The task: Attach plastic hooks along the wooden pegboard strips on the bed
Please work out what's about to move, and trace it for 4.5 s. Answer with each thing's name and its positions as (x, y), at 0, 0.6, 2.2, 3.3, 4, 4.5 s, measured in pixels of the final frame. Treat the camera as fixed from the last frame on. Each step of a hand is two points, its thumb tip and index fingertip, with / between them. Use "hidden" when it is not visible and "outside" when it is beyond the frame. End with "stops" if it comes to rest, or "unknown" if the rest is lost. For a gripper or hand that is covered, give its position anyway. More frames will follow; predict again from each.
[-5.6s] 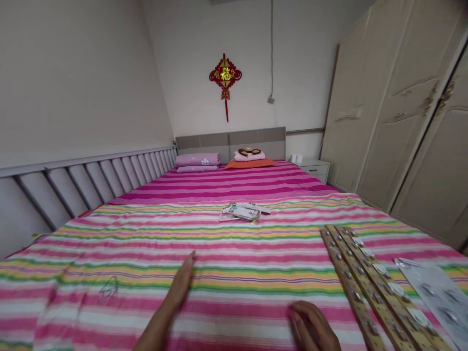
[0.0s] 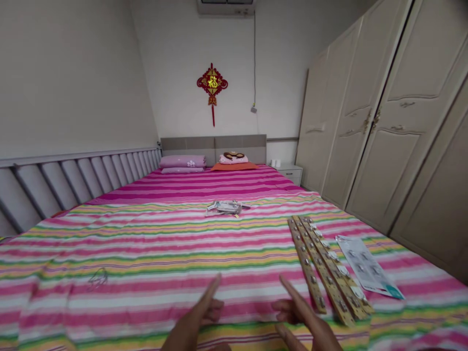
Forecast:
wooden pegboard strip: (304, 260) (304, 260) (287, 263) (250, 270) (244, 254) (244, 254)
clear plastic hooks: hidden hidden hidden hidden (236, 281) (241, 260)
clear plastic hooks: hidden hidden hidden hidden (266, 294) (251, 282)
left hand: (224, 342)/(215, 284) (207, 299)/(175, 267) (222, 346)/(227, 316) (263, 311)/(260, 313) (238, 277)/(233, 283) (244, 254)/(245, 258)
right hand: (283, 324)/(283, 282) (277, 292)/(295, 259) (307, 314)/(303, 306) (265, 317)/(263, 309) (266, 297)/(267, 291) (256, 289)/(252, 287)

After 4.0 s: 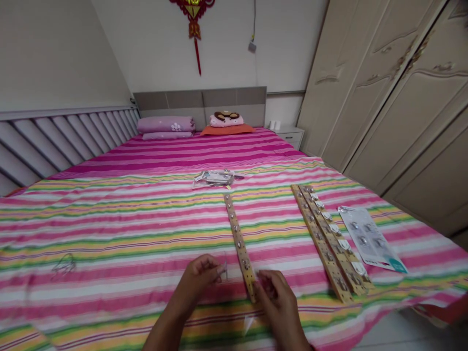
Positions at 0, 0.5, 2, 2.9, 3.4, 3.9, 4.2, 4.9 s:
clear plastic hooks: (222, 271) (230, 241) (147, 231) (146, 244) stops
clear plastic hooks: (257, 278) (242, 263) (169, 228) (170, 233) stops
left hand: (224, 266)/(218, 270) (233, 235)/(235, 236) (147, 238)/(154, 231) (149, 265)/(162, 253) (157, 230)/(158, 222) unknown
right hand: (257, 282)/(258, 274) (246, 270)/(241, 269) (167, 234)/(171, 233) (174, 239)/(170, 231) (169, 241)/(172, 228) (178, 235)/(180, 228) (233, 229)/(235, 228) (238, 221)/(238, 228)

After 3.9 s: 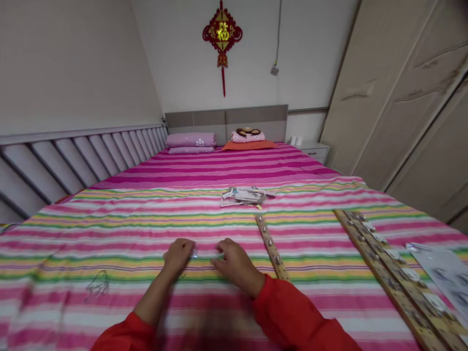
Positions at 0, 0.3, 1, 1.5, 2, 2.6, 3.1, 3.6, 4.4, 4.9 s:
clear plastic hook: hidden hidden hidden (244, 228) (186, 245) stops
clear plastic hook: hidden hidden (277, 253) (276, 238) (202, 244) (207, 244) (205, 244) (205, 244) (205, 244) hidden
clear plastic hook: hidden hidden hidden hidden hidden hidden (264, 229) (266, 226) (210, 211) (166, 244)
clear plastic hook: hidden hidden hidden (260, 219) (260, 219) (260, 219) (260, 218) (259, 219) (258, 205) (199, 231)
right hand: (215, 262)/(217, 253) (276, 261)/(279, 260) (282, 251)/(282, 260) (281, 235)/(280, 239) (204, 236)/(205, 242) (208, 235)/(207, 240) (264, 219)/(265, 219) (259, 217)/(261, 221) (258, 204)/(260, 208) (199, 236)/(201, 236)

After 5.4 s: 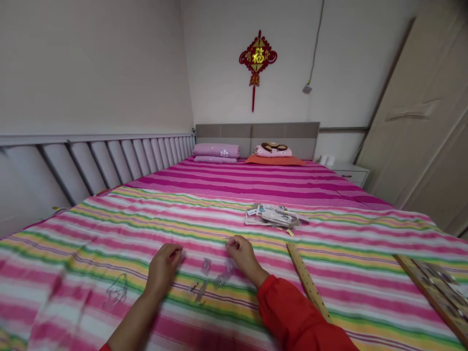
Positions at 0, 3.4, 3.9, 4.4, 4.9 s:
wooden pegboard strip: (306, 280) (340, 342) (272, 321) (266, 335) (265, 340)
wooden pegboard strip: (431, 297) hidden hidden outside outside
clear plastic hook: (181, 255) (185, 272) stops
clear plastic hook: (229, 249) (223, 258) stops
left hand: (182, 252)/(182, 250) outside/(333, 339) outside/(271, 307) outside outside

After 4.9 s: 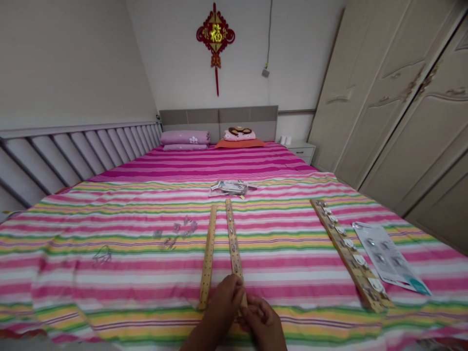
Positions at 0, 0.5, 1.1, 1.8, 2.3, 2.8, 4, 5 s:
wooden pegboard strip: (235, 252) (234, 254) (234, 250) (233, 248) (235, 247) (234, 247) (235, 238) (230, 229)
clear plastic hooks: hidden (231, 281) (226, 265) (221, 259) (220, 260) (217, 252) hidden (165, 221)
clear plastic hooks: hidden (249, 295) (237, 262) (237, 259) (236, 261) (249, 244) hidden (190, 245)
left hand: (241, 288)/(241, 291) (236, 277)/(231, 278) (232, 267)/(228, 260) (233, 278)/(232, 264) (235, 274)/(234, 267) (231, 271)/(228, 255) (235, 243)/(234, 247) (164, 223)/(157, 223)
right hand: (243, 308)/(244, 301) (246, 294)/(248, 289) (239, 261)/(234, 265) (235, 255)/(234, 255) (230, 266)/(237, 261) (245, 243)/(250, 248) unknown

